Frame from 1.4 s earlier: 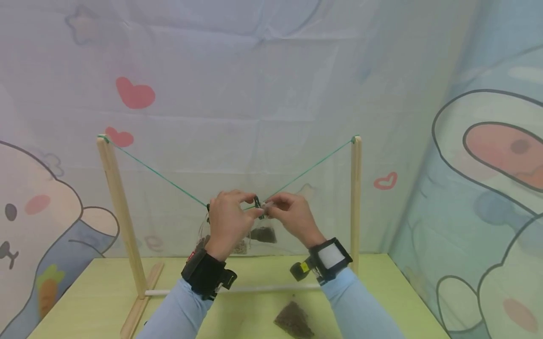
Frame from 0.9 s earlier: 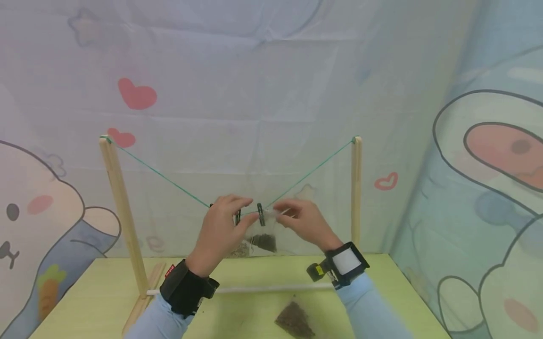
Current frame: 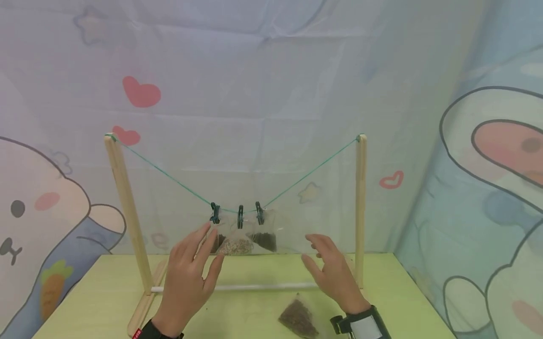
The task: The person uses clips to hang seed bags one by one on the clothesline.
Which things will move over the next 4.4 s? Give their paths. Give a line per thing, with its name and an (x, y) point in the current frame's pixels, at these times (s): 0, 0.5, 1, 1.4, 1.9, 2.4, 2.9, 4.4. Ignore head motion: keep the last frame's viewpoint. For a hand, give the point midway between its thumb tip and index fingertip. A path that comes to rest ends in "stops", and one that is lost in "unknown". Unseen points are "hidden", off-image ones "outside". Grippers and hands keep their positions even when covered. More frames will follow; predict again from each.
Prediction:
dark green clip: hidden (156, 319) (156, 319) (163, 315) (170, 311) (170, 314) (181, 308) (258, 294)
left hand: (231, 237) (223, 260) (221, 270) (201, 278) (186, 296) (185, 307) (196, 304) (274, 289)
right hand: (309, 239) (301, 263) (290, 275) (262, 286) (236, 297) (234, 303) (243, 299) (267, 286)

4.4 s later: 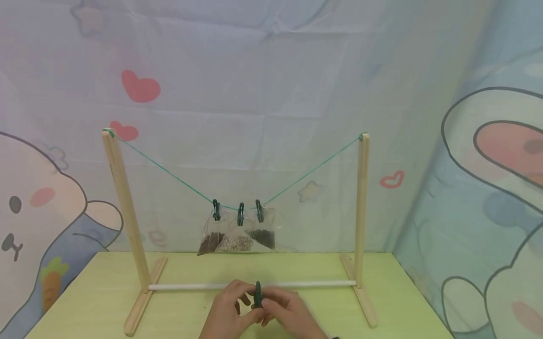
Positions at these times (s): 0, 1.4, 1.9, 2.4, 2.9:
dark green clip: (258, 295) (247, 296) (245, 296) (245, 293) (252, 267)
clear bag of brown seeds: (298, 318) (298, 318) (298, 318) (300, 318) (310, 304)
left hand: (273, 288) (256, 281) (253, 280) (253, 278) (257, 255)
right hand: (266, 285) (306, 282) (321, 313) (326, 311) (316, 268)

